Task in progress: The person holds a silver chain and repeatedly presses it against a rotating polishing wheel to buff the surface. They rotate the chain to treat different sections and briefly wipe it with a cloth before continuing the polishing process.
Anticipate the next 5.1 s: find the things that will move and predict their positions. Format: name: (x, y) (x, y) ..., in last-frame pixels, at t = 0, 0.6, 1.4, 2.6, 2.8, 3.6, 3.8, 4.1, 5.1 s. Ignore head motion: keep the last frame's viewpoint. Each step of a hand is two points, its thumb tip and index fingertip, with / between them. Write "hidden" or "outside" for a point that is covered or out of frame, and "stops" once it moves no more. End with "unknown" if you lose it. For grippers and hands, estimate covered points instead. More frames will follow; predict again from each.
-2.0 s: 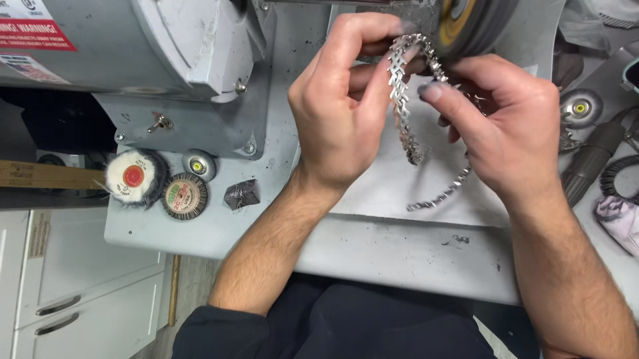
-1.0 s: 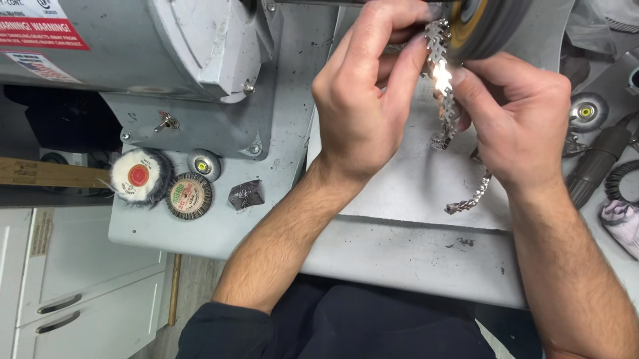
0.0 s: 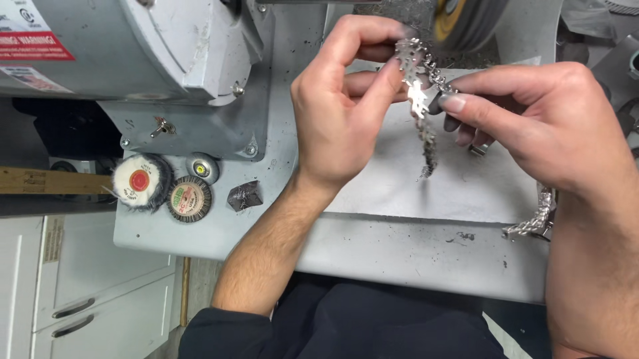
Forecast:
silver link chain: (427, 62) (431, 82) (450, 69) (418, 71) (418, 60) (418, 39) (411, 33) (421, 40) (408, 35)
left hand: (403, 56)/(404, 39) (404, 64)/(392, 61) (431, 74)/(413, 66) (398, 77)/(399, 59) (401, 68)/(402, 48) (406, 46)/(407, 30) (398, 40)/(402, 22) (405, 43)/(406, 24) (390, 53)/(394, 26)
right hand: (448, 103)/(442, 107) (452, 114)/(443, 116) (484, 103)/(482, 99) (436, 86)/(435, 86) (435, 80)/(436, 89) (436, 65)/(436, 81) (432, 58)/(432, 75) (434, 63)/(436, 74) (442, 58)/(435, 65)

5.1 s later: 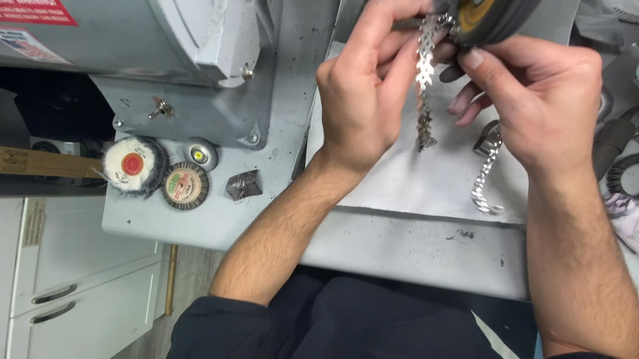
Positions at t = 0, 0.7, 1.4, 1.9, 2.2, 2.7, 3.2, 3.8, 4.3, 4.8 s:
silver link chain: (433, 25) (444, 30) (434, 29) (444, 29) (440, 41) (431, 32) (442, 16) (452, 24) (456, 26) (437, 61)
left hand: (416, 42)/(426, 12) (430, 37)/(430, 10) (415, 42)/(422, 16) (430, 38)/(430, 9) (425, 44)/(431, 20) (407, 48)/(420, 22) (427, 26)/outside (436, 28)/outside (434, 35)/(441, 4) (418, 68)/(411, 41)
right hand: (463, 52)/(455, 60) (457, 52)/(454, 69) (455, 53)/(447, 60) (452, 48)/(450, 64) (451, 50)/(452, 69) (451, 77)/(455, 66) (450, 50)/(442, 65) (446, 46)/(448, 80) (449, 50)/(449, 75) (476, 93)/(469, 97)

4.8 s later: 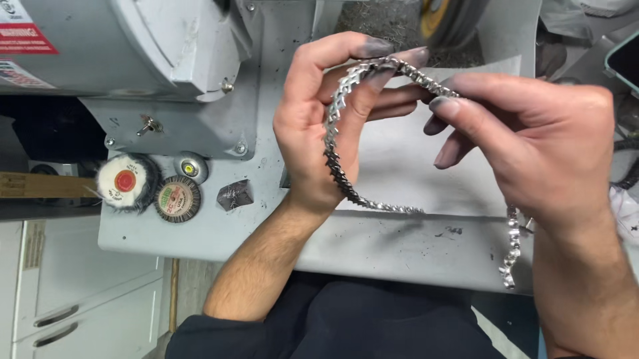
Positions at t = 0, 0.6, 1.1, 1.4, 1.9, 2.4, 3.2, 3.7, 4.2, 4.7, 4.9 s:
silver link chain: (399, 66) (428, 76) (432, 99) (446, 110) (447, 112) (428, 114) (453, 80) (488, 161) (454, 108) (413, 91) (428, 89)
left hand: (378, 75)/(369, 50) (418, 81)/(401, 72) (422, 111)/(409, 103) (424, 116)/(411, 106) (435, 116)/(420, 111) (368, 95)/(390, 92) (431, 90)/(435, 86) (459, 165)/(477, 153) (428, 115)/(428, 106) (388, 98)/(390, 102) (409, 97)/(392, 111)
right hand: (442, 94)/(436, 98) (474, 72)/(473, 91) (477, 112)/(466, 91) (500, 134)/(482, 90) (469, 154)/(482, 128) (478, 87)/(476, 102) (513, 20)/(484, 67) (613, 53)/(562, 108) (567, 56)/(547, 75) (519, 51)/(516, 62) (480, 77)/(475, 73)

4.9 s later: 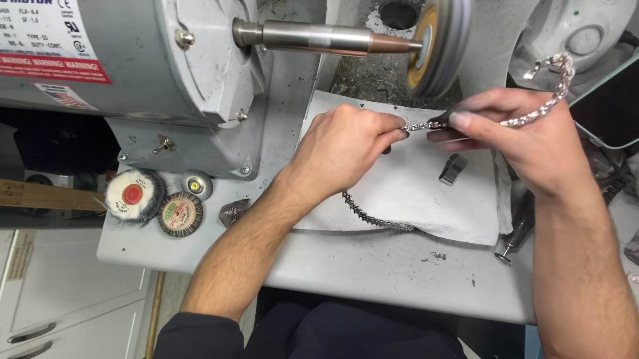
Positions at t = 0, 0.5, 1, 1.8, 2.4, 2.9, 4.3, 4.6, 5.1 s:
silver link chain: (414, 127) (431, 119) (431, 121) (423, 144) (425, 247) outside (467, 195) (427, 150) (412, 147)
left hand: (399, 132)/(384, 142) (412, 124)/(418, 118) (418, 139)/(412, 124) (406, 148)/(404, 153) (404, 252)/(389, 266) outside (469, 216)/(471, 190) (413, 159)/(420, 152) (399, 152)/(382, 168)
right hand: (456, 120)/(453, 116) (462, 95)/(471, 105) (466, 96)/(484, 104) (513, 181)/(468, 153) (480, 260)/(456, 240) outside (524, 150)/(542, 177) (478, 132)/(472, 140) (445, 177)/(437, 149)

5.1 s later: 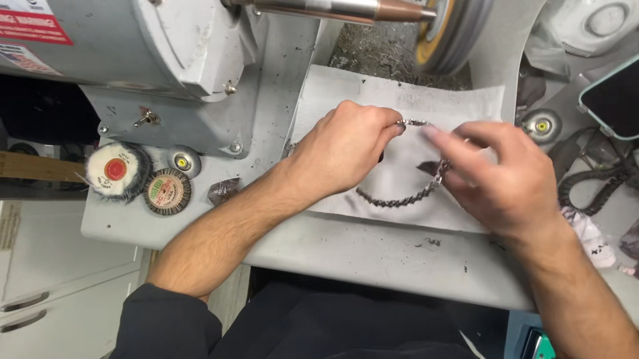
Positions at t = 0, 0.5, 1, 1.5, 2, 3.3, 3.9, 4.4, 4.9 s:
silver link chain: (411, 123) (433, 161) (411, 129) (405, 168) (409, 187) (403, 128) (416, 135) (432, 85) (437, 79)
left hand: (396, 128)/(377, 145) (411, 165)/(420, 156) (376, 142)/(400, 127) (367, 166)/(394, 163) (371, 183)/(404, 184) (374, 129)/(379, 120) (381, 133)/(369, 141) (400, 103)/(409, 84) (405, 101)/(406, 84)
right hand: (445, 157)/(438, 126) (541, 116)/(490, 132) (520, 90)/(521, 89) (518, 85)/(523, 66) (496, 118)/(414, 130) (474, 155)/(507, 159) (495, 218)/(500, 104) (515, 51)/(510, 65) (523, 21)/(507, 40)

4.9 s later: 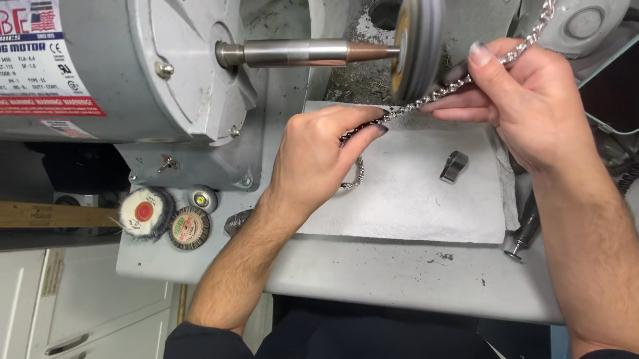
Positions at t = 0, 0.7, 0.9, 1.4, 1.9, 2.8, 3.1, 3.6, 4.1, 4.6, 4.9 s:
silver link chain: (407, 108) (437, 74) (437, 78) (440, 79) (441, 78) (440, 82) (443, 83) (428, 104) (441, 82) stops
left hand: (380, 130)/(380, 115) (377, 115)/(381, 101) (386, 113)/(389, 100) (392, 113)/(394, 100) (388, 113)/(389, 102) (375, 121)/(376, 110) (378, 122)/(381, 112) (404, 124)/(399, 112) (396, 112)/(391, 122) (402, 111)/(395, 123) (396, 116)/(393, 125)
right hand: (472, 52)/(465, 68) (476, 22)/(476, 45) (491, 17)/(480, 48) (503, 17)/(485, 35) (496, 19)/(478, 39) (494, 30)/(485, 49) (494, 32)/(483, 53) (481, 45)/(469, 66) (492, 25)/(480, 51) (500, 22)/(470, 43) (487, 28)/(469, 54)

